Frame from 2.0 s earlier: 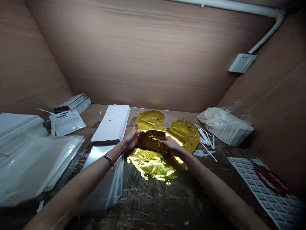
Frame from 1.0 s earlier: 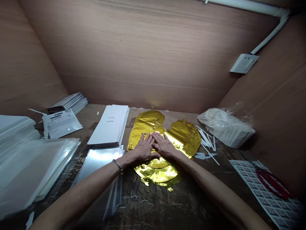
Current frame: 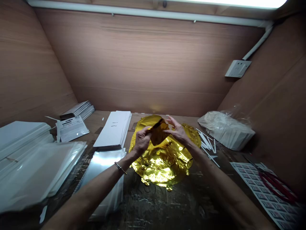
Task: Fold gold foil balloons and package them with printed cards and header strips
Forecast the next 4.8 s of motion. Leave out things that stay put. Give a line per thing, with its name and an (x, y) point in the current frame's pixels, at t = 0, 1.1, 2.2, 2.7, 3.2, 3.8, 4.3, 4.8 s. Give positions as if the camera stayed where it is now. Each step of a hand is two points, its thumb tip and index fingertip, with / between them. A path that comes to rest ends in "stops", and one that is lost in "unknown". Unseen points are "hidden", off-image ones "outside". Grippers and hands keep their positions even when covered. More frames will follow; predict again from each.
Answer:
gold foil balloon: (158, 132) (153, 159) (157, 154) (155, 140) (148, 132) (152, 137) (165, 133) (182, 131)
white printed folding card: (113, 129) (113, 129) (113, 129) (113, 129) (113, 129) (113, 129) (116, 130) (156, 145)
left hand: (153, 134)/(154, 132) (148, 159)/(144, 162) (152, 151)/(154, 152) (151, 143)/(151, 141) (148, 137)/(146, 135) (125, 139)/(116, 131) (133, 143)/(131, 144) (178, 146)/(175, 148)
right hand: (163, 131)/(166, 119) (161, 160)/(161, 161) (164, 153)/(160, 148) (158, 126)/(157, 125) (151, 134)/(150, 135) (155, 135)/(156, 137) (167, 132)/(170, 133) (186, 132)/(189, 132)

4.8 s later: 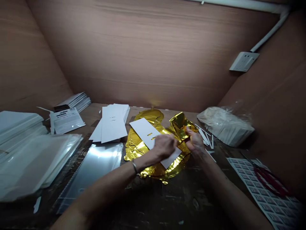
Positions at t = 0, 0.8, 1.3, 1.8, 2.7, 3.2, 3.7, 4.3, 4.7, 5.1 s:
gold foil balloon: (181, 126) (169, 141) (173, 146) (171, 159) hidden hidden hidden hidden hidden hidden
white printed folding card: (153, 139) (155, 136) (158, 139) (174, 149) (169, 155) (167, 151) (168, 146) (167, 140) (167, 140) (163, 139)
left hand: (176, 140)/(173, 142) (140, 108)/(138, 112) (153, 127)/(154, 128) (161, 151)/(166, 144) (163, 151)/(163, 146) (165, 146)/(162, 143) (164, 143)/(162, 136) (160, 144)/(162, 138) (160, 145)/(162, 142) (159, 142)/(159, 138)
right hand: (186, 127)/(188, 127) (172, 142)/(173, 141) (177, 147)/(178, 145) (174, 149)/(172, 146) (167, 166)/(165, 152) (168, 165)/(167, 150) (178, 146)/(183, 135) (171, 149)/(170, 144) (170, 149)/(169, 144) (173, 139)/(172, 134)

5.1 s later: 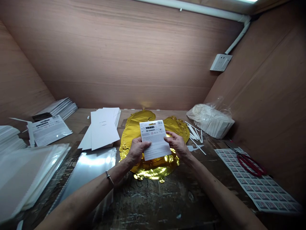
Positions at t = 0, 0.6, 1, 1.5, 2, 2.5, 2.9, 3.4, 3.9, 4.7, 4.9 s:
white printed folding card: (155, 139) (151, 135) (153, 140) (156, 138) (162, 130) (157, 123) (163, 122) (165, 128) (164, 122) (163, 152) (162, 146)
clear plastic bag: (89, 179) (89, 179) (92, 183) (112, 171) (149, 151) (151, 146) (149, 141) (150, 138) (150, 134) (147, 145) (147, 144)
left hand: (152, 143)/(152, 138) (148, 142)/(148, 140) (103, 184)/(107, 163) (126, 164)/(130, 155) (159, 149)/(160, 144) (146, 139)/(144, 140) (143, 136)/(141, 138) unknown
right hand: (165, 137)/(164, 133) (156, 137)/(155, 133) (157, 141)/(157, 138) (161, 139)/(161, 136) (167, 130)/(166, 127) (164, 122)/(163, 119) (169, 122)/(167, 119) (170, 128)/(168, 123) (169, 124)/(169, 122) (168, 150)/(164, 148) (167, 145)/(165, 143)

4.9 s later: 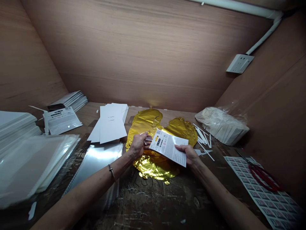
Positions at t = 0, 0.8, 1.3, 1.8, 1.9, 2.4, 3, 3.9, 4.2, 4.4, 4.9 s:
white printed folding card: (168, 147) (172, 144) (170, 147) (171, 145) (170, 145) (163, 142) (160, 141) (157, 133) stops
clear plastic bag: (153, 144) (154, 138) (154, 140) (156, 140) (156, 140) (159, 134) (158, 138) (157, 131) (156, 134) stops
left hand: (148, 132)/(149, 137) (150, 132)/(153, 138) (149, 133)/(150, 138) (151, 137)/(154, 143) (153, 137)/(155, 143) (157, 134)/(156, 131) (153, 130)/(153, 127) (158, 137)/(157, 133) (157, 133)/(158, 133) (158, 141)/(160, 139) (156, 151)/(156, 147)
right hand: (174, 146)/(172, 144) (177, 145)/(179, 143) (176, 147)/(178, 144) (176, 146)/(178, 144) (176, 145)/(178, 143) (164, 148)/(163, 149) (160, 148)/(159, 150) (160, 146)/(159, 150) (160, 147)/(158, 144) (159, 145)/(156, 144) (154, 145)/(156, 145)

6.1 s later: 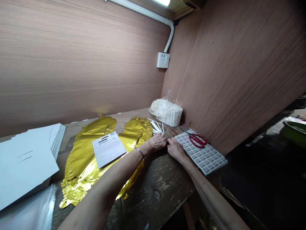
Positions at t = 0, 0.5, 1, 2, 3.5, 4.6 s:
white printed folding card: (109, 149) (105, 149) (107, 148) (104, 146) (101, 153) (101, 155)
clear plastic bag: (109, 149) (105, 149) (107, 148) (104, 146) (101, 153) (101, 155)
thin white straw: hidden (143, 147) (130, 156) (111, 142) hidden hidden
left hand: (165, 144)/(164, 147) (129, 154)/(129, 144) (108, 161)/(111, 157) (104, 149)/(109, 148) (108, 157)/(110, 150) (105, 155)/(108, 148)
right hand: (169, 144)/(168, 145) (154, 149)/(154, 153) (142, 155)/(143, 159) (118, 141)/(120, 142) (121, 158)/(121, 160) (134, 147)/(134, 145)

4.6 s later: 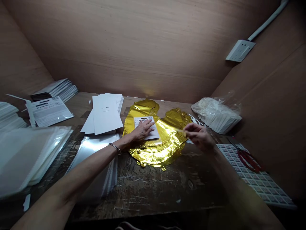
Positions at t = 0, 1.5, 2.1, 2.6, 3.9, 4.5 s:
white printed folding card: (146, 128) (147, 128) (151, 114) (51, 113) stops
clear plastic bag: (146, 128) (147, 129) (151, 115) (51, 113) stops
left hand: (153, 129)/(154, 125) (139, 137)/(136, 139) (133, 129)/(134, 134) (141, 139)/(140, 143) (144, 148)/(143, 142) (145, 148)/(143, 142)
right hand: (185, 134)/(184, 132) (158, 136)/(161, 138) (160, 125)/(162, 123) (108, 107)/(113, 110) (155, 145)/(153, 138) (156, 144)/(154, 137)

